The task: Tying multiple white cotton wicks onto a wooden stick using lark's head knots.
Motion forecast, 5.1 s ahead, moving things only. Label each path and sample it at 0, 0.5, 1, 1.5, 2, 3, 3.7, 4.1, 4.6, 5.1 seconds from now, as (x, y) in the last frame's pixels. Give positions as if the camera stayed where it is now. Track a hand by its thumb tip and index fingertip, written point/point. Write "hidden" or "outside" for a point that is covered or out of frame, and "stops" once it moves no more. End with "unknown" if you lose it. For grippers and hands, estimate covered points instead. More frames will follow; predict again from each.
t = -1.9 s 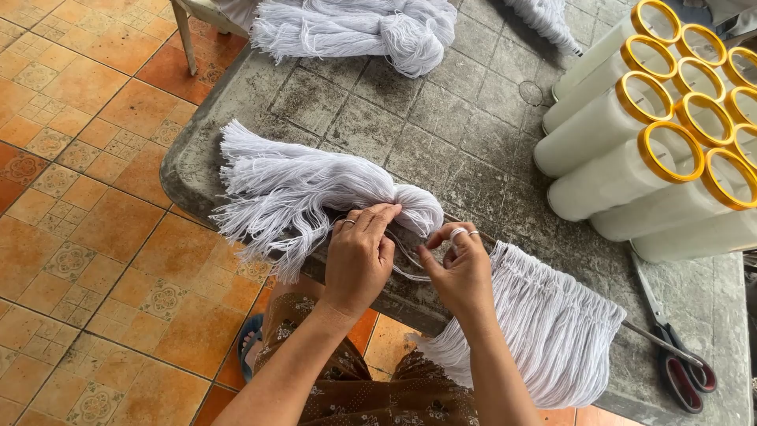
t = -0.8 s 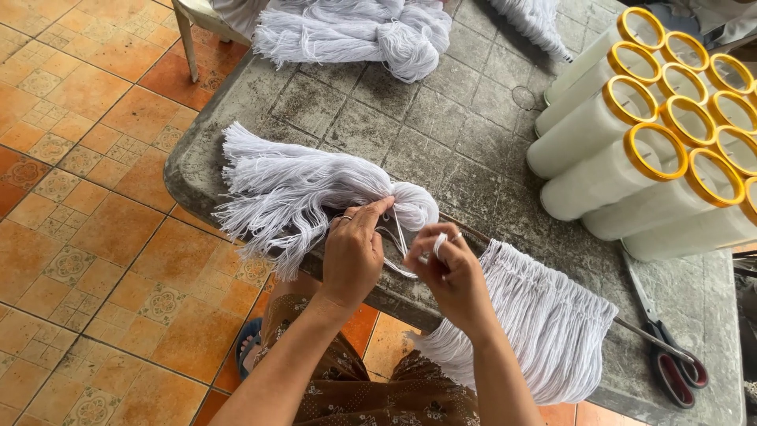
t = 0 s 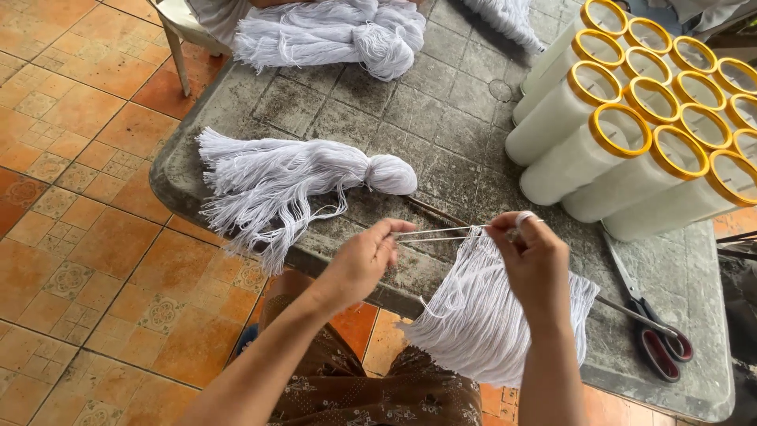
white cotton wick strand: (438, 234) (430, 238) (425, 238) (457, 237) (437, 258) (407, 254) (366, 282) (388, 320) (448, 266) (435, 288)
left hand: (388, 243)/(412, 233) (341, 226)/(344, 218) (350, 249)/(343, 247) (376, 236)/(392, 209) (356, 229)/(353, 238) (382, 256)/(385, 260) (420, 298)/(429, 285) (443, 288)/(448, 275) (476, 334)/(464, 322) (443, 264)/(445, 261)
right hand: (487, 234)/(492, 230) (505, 235)/(512, 228) (372, 258)/(379, 239) (382, 259)/(383, 258) (504, 238)/(517, 236) (464, 241)/(422, 240) (423, 291)/(419, 281) (461, 290)/(461, 284) (461, 265)/(464, 264) (455, 274)/(455, 272)

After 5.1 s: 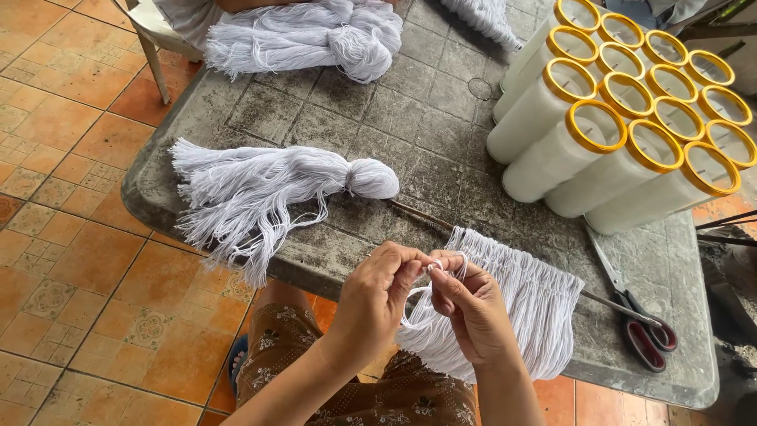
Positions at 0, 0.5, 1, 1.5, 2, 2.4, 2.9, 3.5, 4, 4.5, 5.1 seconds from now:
white cotton wick strand: (416, 291) (415, 288) (427, 273) (410, 297) (413, 273) (408, 266) (412, 275) (425, 267) (427, 274) (426, 273) hidden
left hand: (422, 268)/(425, 264) (416, 270)/(411, 269) (421, 277)/(413, 273) (415, 274)/(412, 276) (392, 256)/(385, 254) (389, 254)/(378, 251) (407, 277)/(400, 269) (407, 260)/(409, 240) (421, 283)/(402, 275) (406, 293)/(412, 299) (352, 198)/(342, 161)
right hand: (436, 276)/(436, 274) (435, 263)/(434, 277) (428, 263)/(431, 276) (427, 263)/(430, 279) (430, 271)/(421, 276) (422, 274)/(414, 271) (417, 278)/(418, 277) (453, 254)/(421, 232) (459, 246)/(423, 215) (457, 245)/(433, 220) (463, 228)/(457, 249)

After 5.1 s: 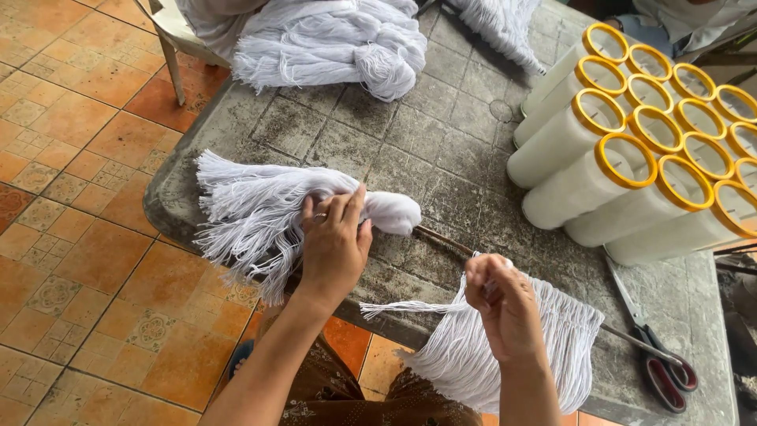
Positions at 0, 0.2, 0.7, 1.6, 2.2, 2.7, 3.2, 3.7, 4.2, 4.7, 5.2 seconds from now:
tied bundle of white cotton wicks: (293, 199) (296, 204) (290, 204) (290, 203) (290, 203) (292, 203) (293, 211) (300, 217) stops
white cotton wick strand: hidden hidden hidden hidden hidden (387, 254) (429, 268) (476, 282) (429, 288) (478, 304) (412, 301)
left hand: (372, 223)/(363, 186) (364, 241)/(365, 208) (355, 245)/(363, 210) (355, 243)/(363, 212) (354, 243)/(364, 211) (354, 242)/(365, 210) (365, 241)/(374, 213) (399, 295)/(418, 274) (351, 279)/(356, 272) (389, 293)/(380, 293) (409, 302)/(407, 302)
right hand: (487, 264)/(479, 285) (423, 271)/(426, 265) (401, 263)/(414, 259) (392, 268)/(408, 260) (407, 258)/(404, 261) (394, 269)/(396, 270) unknown

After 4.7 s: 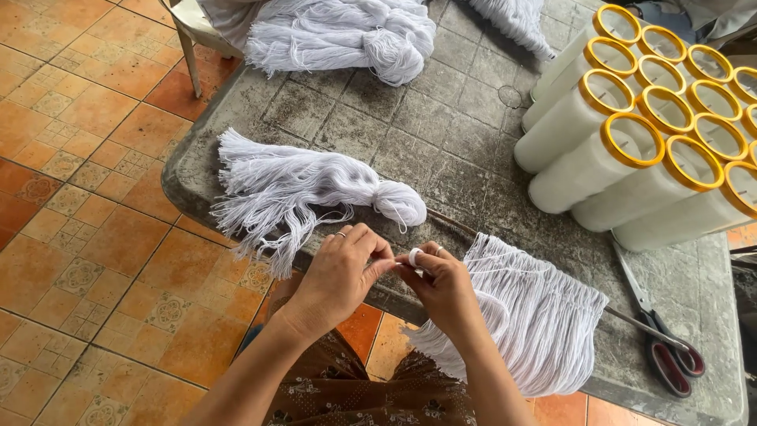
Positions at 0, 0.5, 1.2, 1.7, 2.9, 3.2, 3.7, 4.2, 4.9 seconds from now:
white cotton wick strand: (479, 270) (414, 266) (466, 246) (438, 255) (434, 264) (421, 264) (378, 287) (401, 314) (452, 277)
left hand: (392, 258)/(384, 259) (411, 264)/(409, 266) (391, 261)/(401, 270) (405, 263)/(409, 253) (392, 257)/(390, 262) (406, 266)/(405, 267) (428, 301)/(428, 297) (442, 289)/(440, 282) (444, 274)/(444, 268)
right hand: (397, 269)/(393, 262) (410, 276)/(411, 275) (538, 227)/(540, 252) (470, 260)/(452, 248) (541, 240)/(511, 241) (428, 273)/(424, 232) (429, 310)/(424, 302) (455, 289)/(454, 280) (454, 286)/(452, 280)

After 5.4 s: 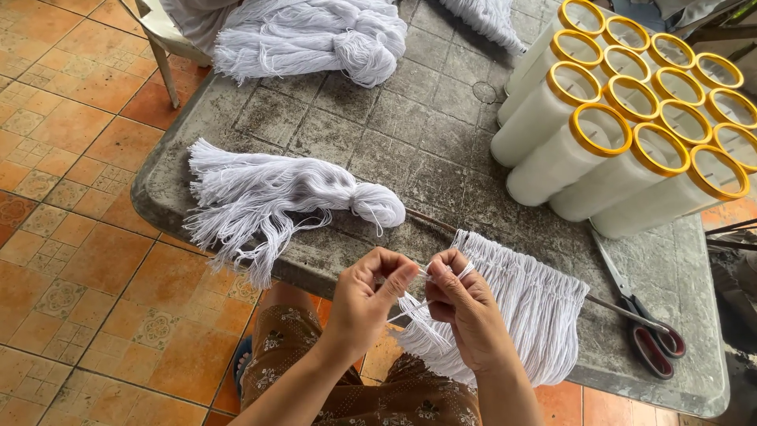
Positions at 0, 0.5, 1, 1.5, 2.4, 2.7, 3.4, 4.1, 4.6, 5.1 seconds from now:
white cotton wick strand: hidden hidden hidden hidden hidden (376, 224) (429, 250) (387, 263) (365, 267) (419, 248)
left hand: (414, 274)/(411, 280) (392, 251)/(402, 265) (410, 263)/(401, 274) (423, 279)/(412, 268) (347, 213)/(361, 197) (340, 213)/(361, 196) (410, 266)/(431, 244) (338, 256)/(337, 253) (338, 275)/(330, 272) (367, 275)/(382, 283)
right hand: (436, 268)/(437, 275) (431, 274)/(428, 276) (410, 272)/(412, 269) (439, 255)/(412, 239) (458, 227)/(446, 226) (380, 239)/(385, 239) (450, 247)/(458, 230) (419, 262)/(428, 256) (360, 284)/(360, 259) (461, 236)/(464, 236)

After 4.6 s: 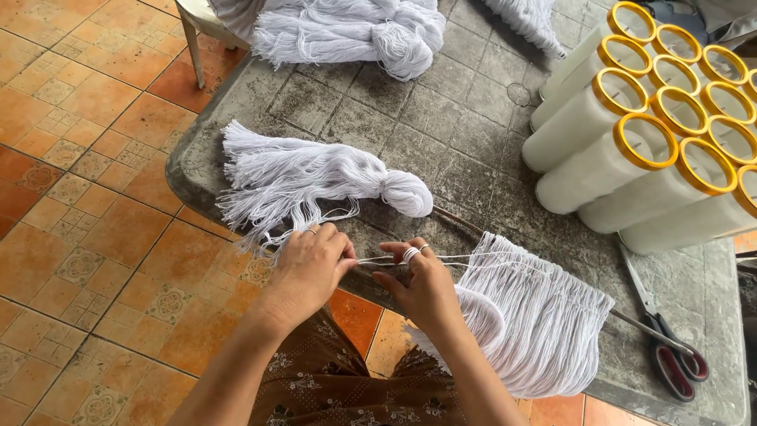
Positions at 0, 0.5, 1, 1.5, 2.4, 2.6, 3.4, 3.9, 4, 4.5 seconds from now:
white cotton wick strand: (384, 260) (445, 245) (421, 261) (428, 288) (432, 259) (428, 260) (411, 269) (397, 318) (403, 323) (463, 279)
left hand: (357, 266)/(349, 262) (391, 268)/(404, 277) (412, 260)/(418, 260) (435, 296)/(443, 303) (414, 282)/(434, 275) (425, 287)/(424, 292) (442, 301)/(448, 308) (443, 299)/(448, 285) (443, 287)/(436, 276) (452, 283)/(446, 280)
right hand: (378, 277)/(381, 251) (488, 237)/(491, 237) (418, 274)/(419, 263) (427, 283)/(421, 268) (444, 254)/(441, 245) (439, 255)/(437, 247) (436, 268)/(432, 259) (454, 297)/(454, 286) (456, 292)/(454, 285) (462, 278)/(461, 276)

